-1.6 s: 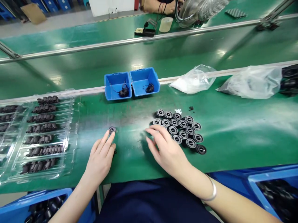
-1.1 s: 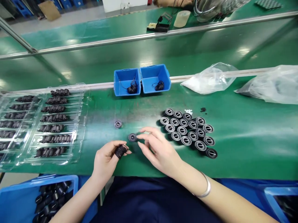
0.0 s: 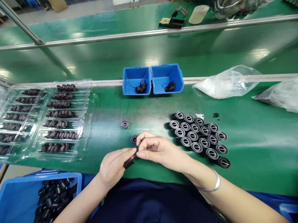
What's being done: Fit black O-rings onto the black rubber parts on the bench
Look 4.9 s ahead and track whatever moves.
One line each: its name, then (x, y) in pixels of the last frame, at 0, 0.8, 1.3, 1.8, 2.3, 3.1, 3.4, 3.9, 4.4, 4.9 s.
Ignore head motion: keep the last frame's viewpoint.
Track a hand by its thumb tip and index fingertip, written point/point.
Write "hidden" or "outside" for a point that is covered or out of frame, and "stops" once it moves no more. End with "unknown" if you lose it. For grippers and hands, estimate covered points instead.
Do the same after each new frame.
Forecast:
round black rubber part: (134, 139) (134, 139) (134, 138) (135, 139) (138, 141) (138, 139) (139, 139) (139, 140) (139, 139) (131, 120)
bunch of black O-rings: (129, 162) (111, 152) hidden hidden hidden hidden hidden hidden hidden hidden
left hand: (128, 156)/(136, 150) (116, 146)/(119, 143) (130, 157)/(138, 153) (131, 156)/(139, 152) (136, 159)/(141, 154) (136, 159)/(141, 153) (137, 160)/(141, 153) (138, 160)/(142, 154) (136, 160)/(140, 154) (126, 135)/(130, 135)
right hand: (137, 155)/(140, 157) (136, 138)/(141, 143) (136, 137)/(140, 139) (132, 134)/(133, 136) (140, 137)/(133, 136) (137, 135)/(133, 137) (138, 134)/(132, 137) (137, 133)/(133, 136) (137, 134)/(135, 136) (159, 142)/(151, 136)

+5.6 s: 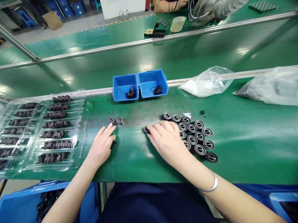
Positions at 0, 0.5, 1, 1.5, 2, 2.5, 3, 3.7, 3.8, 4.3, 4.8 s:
round black rubber part: (147, 129) (141, 132) (134, 135) (134, 135) (134, 135) (136, 133) (135, 140) (135, 144) stops
bunch of black O-rings: (112, 144) (121, 151) (123, 158) (125, 159) (123, 151) hidden hidden hidden hidden hidden hidden
left hand: (105, 143)/(116, 140) (123, 147)/(128, 145) (130, 156)/(129, 154) (131, 156)/(130, 154) (125, 147)/(131, 146) (132, 150)/(136, 146) (130, 160)/(135, 154) (133, 163)/(138, 159) (134, 163)/(139, 160) (134, 163)/(137, 159) (132, 164)/(137, 158)
right hand: (150, 133)/(147, 128) (127, 149)/(129, 151) (131, 159)/(138, 159) (129, 154)/(136, 155) (135, 132)/(141, 137) (135, 131)/(141, 135) (130, 139)/(133, 139) (133, 138)/(128, 140) (132, 138)/(128, 141) (132, 136)/(129, 140) (132, 135)/(131, 138)

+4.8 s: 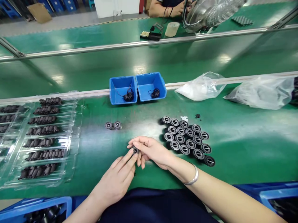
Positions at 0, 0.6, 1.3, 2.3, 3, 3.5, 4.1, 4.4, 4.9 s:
round black rubber part: (135, 150) (128, 132) (123, 121) stops
round black rubber part: (166, 120) (166, 120) (156, 124) (130, 157) (131, 154) (132, 153) (131, 152) (131, 150) (130, 119)
round black rubber part: (169, 137) (169, 137) (169, 137) (169, 137) (169, 137) (169, 137) (169, 137) (169, 137) (158, 141)
bunch of black O-rings: hidden hidden (119, 158) (110, 165) hidden hidden hidden hidden hidden
left hand: (132, 173)/(137, 165) (128, 152)/(129, 148) (119, 155)/(127, 154) (110, 160)/(118, 154) (124, 177)/(132, 167) (125, 174)/(133, 167) (128, 173)/(133, 167) (126, 175)/(133, 166) (127, 136)/(130, 136)
right hand: (132, 141)/(130, 145) (142, 143)/(137, 139) (155, 127)/(154, 123) (132, 153)/(137, 158) (127, 151)/(129, 152) (133, 148)/(127, 148) (129, 146)/(126, 148) (130, 146)/(126, 146) (166, 142)/(165, 133)

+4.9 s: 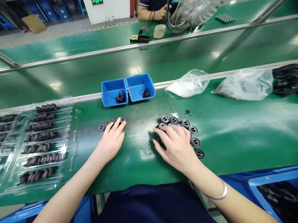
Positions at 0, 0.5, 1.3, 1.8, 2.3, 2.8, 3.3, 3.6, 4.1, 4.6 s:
round black rubber part: (148, 139) (138, 144) (128, 149) (128, 148) (129, 149) (129, 149) (128, 147) (128, 146) (130, 124) (129, 119)
round black rubber part: (163, 126) (163, 126) (163, 126) (163, 126) (163, 126) (163, 126) (163, 126) (163, 126) (155, 130) (147, 133)
bunch of black O-rings: hidden (120, 156) (113, 164) hidden hidden hidden hidden hidden hidden (117, 148)
left hand: (120, 136)/(124, 136) (120, 153)/(126, 149) (110, 159)/(119, 153) (122, 168)/(129, 160) (122, 170)/(130, 161) (126, 170)/(131, 163) (126, 169)/(131, 161) (127, 169)/(131, 162) (130, 141)/(131, 139) (116, 145)/(122, 143)
right hand: (156, 138)/(155, 130) (139, 150)/(137, 140) (130, 147)/(134, 151) (128, 146)/(130, 145) (125, 144)/(126, 145) (129, 145)/(125, 145) (128, 146)/(124, 143) (128, 144)/(124, 143) (151, 135)/(147, 129) (149, 136)/(145, 133)

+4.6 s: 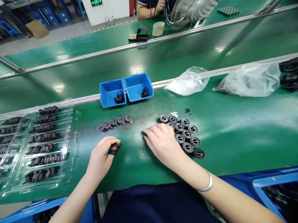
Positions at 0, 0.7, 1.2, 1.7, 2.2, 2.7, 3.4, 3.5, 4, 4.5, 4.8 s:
round black rubber part: (146, 133) (115, 149) (115, 149) (115, 149) (117, 149) (117, 149) (119, 149) (118, 150) (103, 133) stops
round black rubber part: (165, 141) (165, 141) (165, 141) (165, 141) (165, 141) (165, 141) (165, 141) (165, 141) (165, 141) (161, 142) (132, 151)
bunch of black O-rings: (115, 148) (111, 163) (100, 169) hidden hidden hidden hidden hidden hidden (115, 164) (119, 164)
left hand: (114, 146)/(120, 143) (113, 159)/(119, 153) (98, 164)/(106, 158) (109, 168)/(115, 161) (112, 168)/(118, 161) (115, 171)/(121, 163) (118, 172)/(124, 164) (118, 172)/(124, 163) (102, 150)/(108, 146) (116, 160)/(121, 158) (121, 159)/(126, 156)
right hand: (146, 136)/(143, 133) (118, 158)/(122, 161) (115, 147)/(119, 150) (115, 146)/(119, 149) (112, 146)/(114, 147) (118, 147)/(113, 144) (117, 145)/(115, 146) (116, 147)/(114, 147) (143, 149)/(136, 145) (161, 151)/(154, 141) (135, 164)/(131, 155)

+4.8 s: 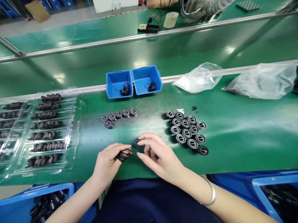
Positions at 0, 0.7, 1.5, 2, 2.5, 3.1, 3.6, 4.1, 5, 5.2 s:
round black rubber part: (138, 143) (132, 143) (133, 141) (134, 143) (134, 141) (133, 141) (114, 122) stops
round black rubber part: (181, 138) (181, 138) (181, 138) (181, 138) (181, 138) (181, 138) (181, 141) (180, 143) (130, 140) (130, 140)
bunch of black O-rings: (124, 155) (116, 158) hidden hidden hidden hidden hidden (125, 156) (121, 155) (114, 152)
left hand: (126, 150)/(131, 148) (117, 153)/(124, 151) (126, 162)/(132, 154) (129, 164)/(133, 158) (130, 162)/(135, 157) (130, 162)/(134, 157) (111, 138)/(118, 137) (129, 151)/(134, 150) (123, 150)/(130, 145) (115, 148)/(121, 144)
right hand: (141, 155)/(137, 147) (133, 140)/(139, 144) (129, 138)/(130, 139) (136, 140)/(129, 137) (133, 137)/(129, 137) (132, 137)/(129, 137) (170, 144)/(163, 136) (177, 144)/(175, 134) (136, 143)/(139, 147) (132, 138)/(136, 141)

